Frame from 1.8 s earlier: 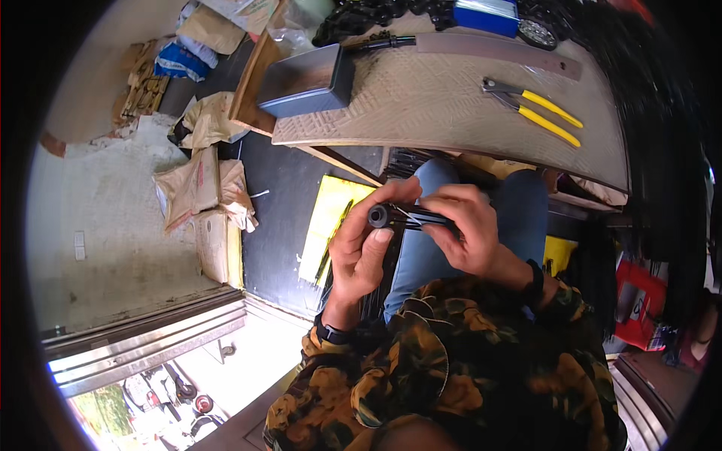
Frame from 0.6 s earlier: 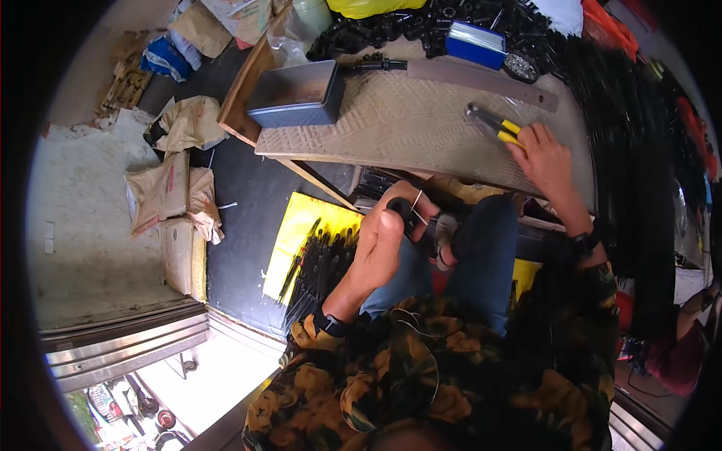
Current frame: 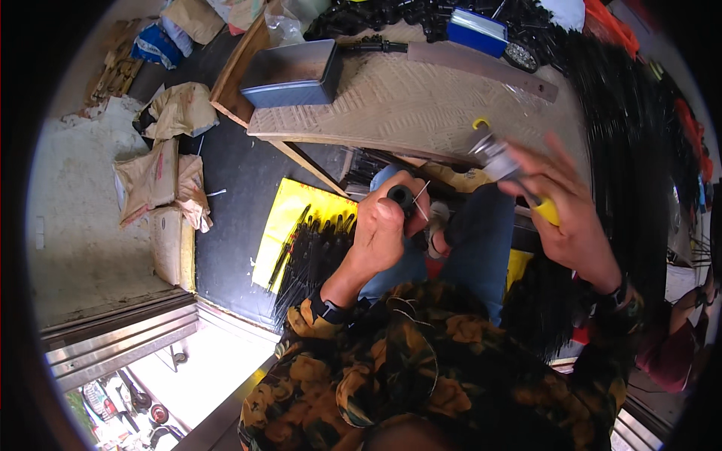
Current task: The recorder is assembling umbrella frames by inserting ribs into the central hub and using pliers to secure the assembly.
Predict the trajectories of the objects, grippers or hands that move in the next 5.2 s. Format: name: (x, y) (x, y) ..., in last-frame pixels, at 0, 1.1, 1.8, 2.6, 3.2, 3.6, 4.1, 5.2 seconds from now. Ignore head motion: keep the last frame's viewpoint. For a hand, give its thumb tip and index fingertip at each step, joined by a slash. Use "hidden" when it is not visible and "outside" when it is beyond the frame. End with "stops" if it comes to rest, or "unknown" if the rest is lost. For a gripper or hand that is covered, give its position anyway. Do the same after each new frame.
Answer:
yellow-handled pliers: (513, 180) (516, 199) (502, 218) (507, 258) (489, 209) (550, 37) (521, 36) (513, 208)
folded black umbrella frame with hub: (402, 200) (413, 201) (431, 234) (439, 236) (419, 193) (405, 183) (393, 180) (444, 225)
left hand: (382, 214)/(415, 213) (405, 213)/(427, 204) (461, 277)/(467, 213) (448, 293)/(483, 225) (416, 211)/(448, 182) (396, 188)/(425, 176) (380, 182)/(418, 178) (433, 235)/(463, 215)
right hand: (531, 207)/(507, 186) (505, 196)/(506, 171) (536, 221)/(527, 204) (539, 295)/(505, 273) (481, 239)/(485, 226) (536, 59)/(535, 58) (524, 56)/(531, 51) (457, 229)/(469, 215)

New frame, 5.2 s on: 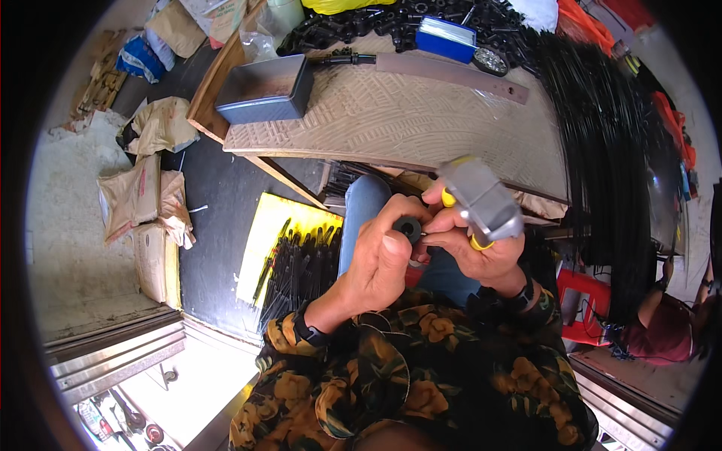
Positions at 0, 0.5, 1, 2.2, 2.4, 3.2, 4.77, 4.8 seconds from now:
yellow-handled pliers: (476, 209) (464, 168) (447, 212) (481, 223) (486, 215) (524, 134) stops
folded black umbrella frame with hub: (407, 230) (386, 209) (375, 205) (396, 211) (410, 203) (280, 231) hidden hidden
left hand: (393, 239)/(427, 219) (380, 218)/(405, 205) (364, 213)/(400, 203) (390, 217)/(423, 207) (408, 205)/(439, 200) (288, 230)/(284, 220) (432, 269)/(443, 249) (433, 269)/(444, 250)
right hand: (421, 233)/(432, 219) (402, 212)/(404, 196) (482, 217)/(470, 193) (509, 247)/(503, 232) (512, 243)/(508, 227) (558, 141)/(563, 127) (633, 35)/(631, 43) (638, 28)/(637, 37)

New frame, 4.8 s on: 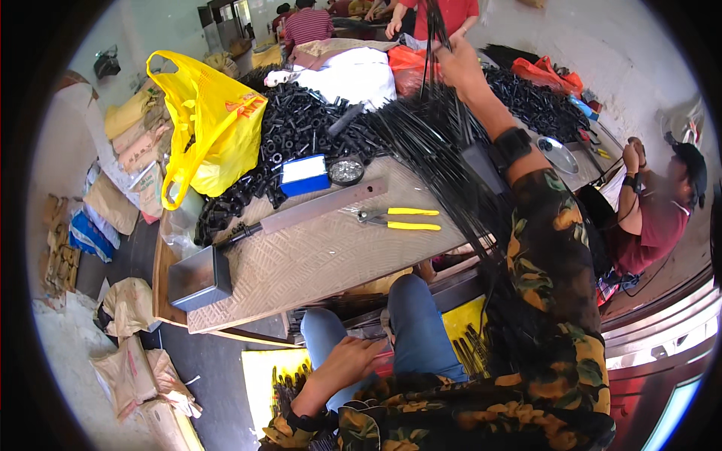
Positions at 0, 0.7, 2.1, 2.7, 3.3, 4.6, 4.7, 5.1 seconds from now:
bunch of black umbrella ribs: (437, 34) (226, 136) (304, 217) (287, 249) (286, 274) (306, 269) (304, 276) (313, 266)
left hand: (383, 363)/(384, 343) (296, 179)/(288, 173) (266, 243)/(244, 215) (306, 286)/(312, 276) (289, 308)/(267, 240) (288, 300)/(272, 226) (301, 325)/(286, 253) (335, 304)/(323, 260)
right hand: (430, 43)/(437, 51) (278, 155)/(282, 143) (330, 259)/(316, 269) (331, 319)/(317, 328) (327, 324)/(320, 327) (336, 321)/(328, 324) (332, 331)/(327, 336) (362, 310)/(366, 302)

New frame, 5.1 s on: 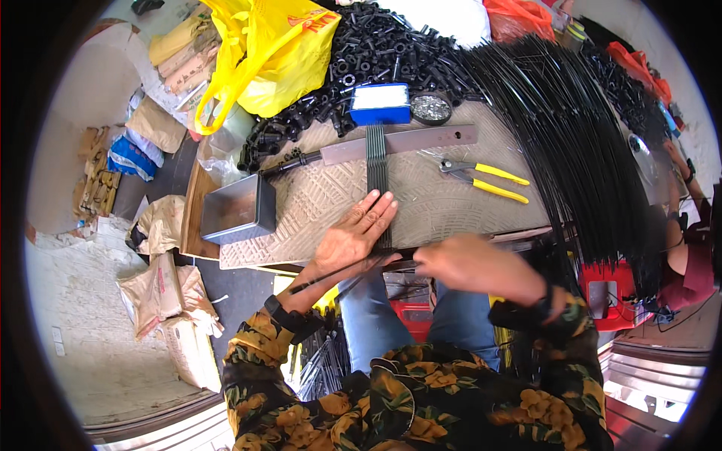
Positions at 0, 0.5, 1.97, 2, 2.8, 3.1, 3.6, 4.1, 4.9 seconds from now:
bunch of black umbrella ribs: (380, 209) (385, 207) (388, 238) (387, 239) (379, 225) (382, 220) (385, 213) (381, 227) (378, 229)
left hand: (396, 257)/(394, 205) (381, 245)/(391, 200) (370, 247)/(394, 201) (372, 250)/(394, 201) (369, 249)/(385, 202) (392, 265)/(388, 205) (383, 272)/(392, 206) (378, 248)/(389, 207) (393, 262)/(386, 207)
right hand: (426, 273)/(432, 263) (390, 101)/(393, 99) (395, 124)/(391, 122) (395, 123)/(390, 121) (381, 105)/(387, 103) (386, 99)/(385, 99) (401, 128)/(394, 128) (406, 126)/(398, 126) (397, 126)/(391, 128)

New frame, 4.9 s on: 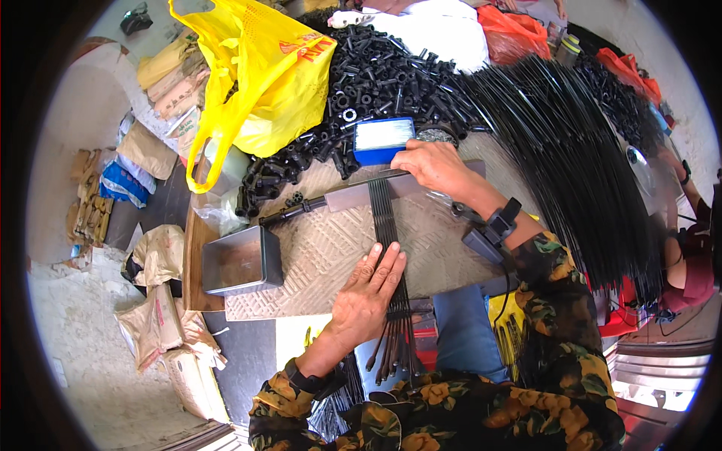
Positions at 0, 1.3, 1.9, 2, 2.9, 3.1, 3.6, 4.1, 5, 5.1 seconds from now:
bunch of black umbrella ribs: (393, 276) (404, 280) (391, 253) (391, 249) (380, 244) (384, 245) stops
thin silver wire: (381, 176) hidden (365, 121) (374, 109) hidden hidden hidden hidden hidden hidden
right hand: (406, 165)/(400, 167) (406, 151)/(409, 155) (391, 125)/(390, 121) (400, 122)/(398, 113) (450, 240)/(448, 224) (453, 239)/(450, 223) (460, 237)/(456, 220) (460, 241)/(459, 224) stops

